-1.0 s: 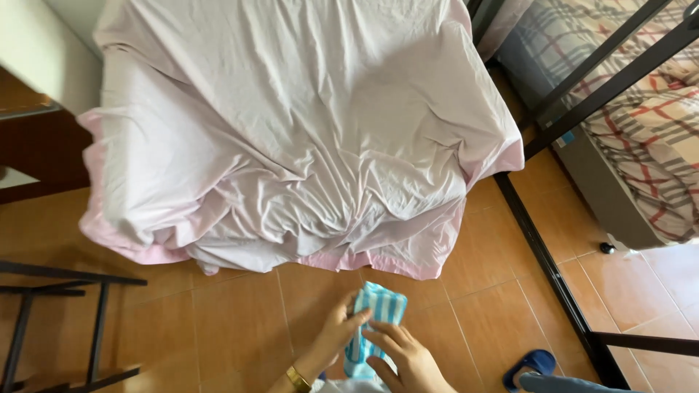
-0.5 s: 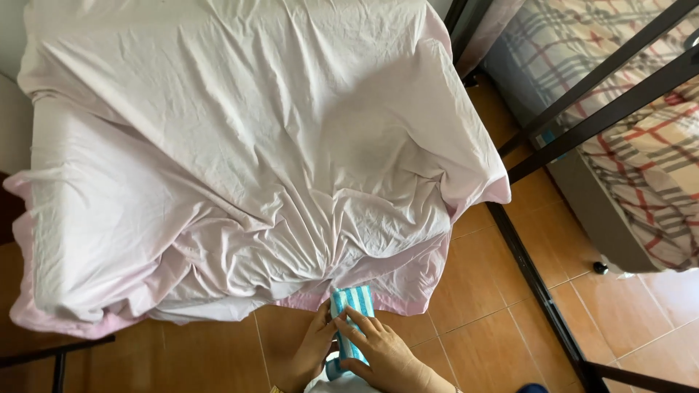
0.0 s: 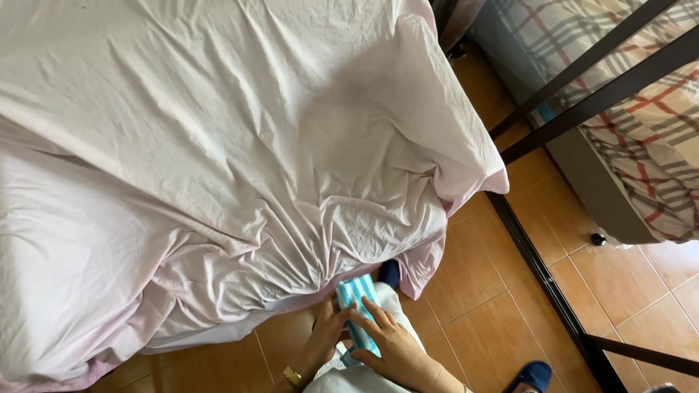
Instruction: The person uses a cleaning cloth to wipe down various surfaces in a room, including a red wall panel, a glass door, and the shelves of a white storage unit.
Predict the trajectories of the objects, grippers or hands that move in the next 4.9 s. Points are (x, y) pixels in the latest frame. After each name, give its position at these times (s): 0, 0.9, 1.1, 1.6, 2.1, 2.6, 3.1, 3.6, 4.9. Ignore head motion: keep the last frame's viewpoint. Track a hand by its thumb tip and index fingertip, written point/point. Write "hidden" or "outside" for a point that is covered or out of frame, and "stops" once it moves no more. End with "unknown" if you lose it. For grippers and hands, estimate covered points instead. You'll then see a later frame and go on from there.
blue and white striped cleaning cloth: (359, 312) (516, 192) (559, 166) (446, 45) (422, 49) (476, 134) (477, 132) (431, 67) (467, 129)
left hand: (356, 299)/(349, 286) (468, 179)/(464, 174) (398, 142)/(393, 135) (334, 150)/(331, 130) (335, 138)/(334, 120) (389, 79)/(392, 63) (382, 82)/(382, 66) (365, 102)/(364, 86) (368, 100)/(366, 87)
right hand: (353, 351)/(351, 309) (525, 187)/(526, 170) (569, 162)/(579, 149) (448, 53)/(450, 33) (416, 59)/(424, 45) (470, 139)/(482, 134) (470, 135)/(483, 132) (422, 72)/(433, 59) (460, 133)/(467, 126)

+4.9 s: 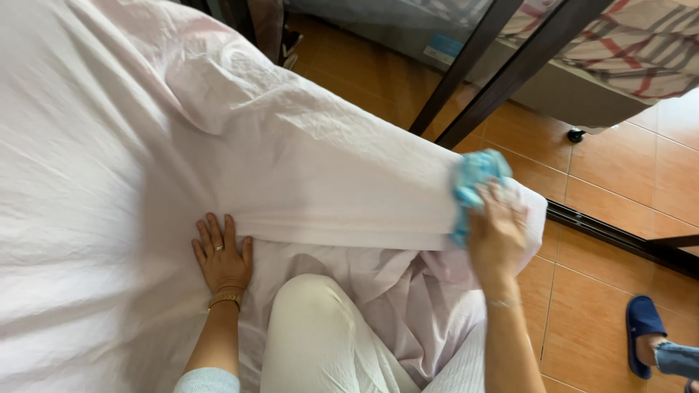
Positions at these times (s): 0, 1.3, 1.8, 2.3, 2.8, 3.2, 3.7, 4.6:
blue and white striped cleaning cloth: (478, 192) (357, 126) (519, 197) (296, 105) (516, 206) (336, 131) (506, 206) (507, 189)
right hand: (471, 207)/(475, 185) (343, 147)/(345, 122) (506, 210)/(514, 192) (289, 133)/(281, 107) (501, 219)/(505, 202) (327, 160)/(319, 135) (486, 219)/(496, 199) (497, 210)/(495, 191)

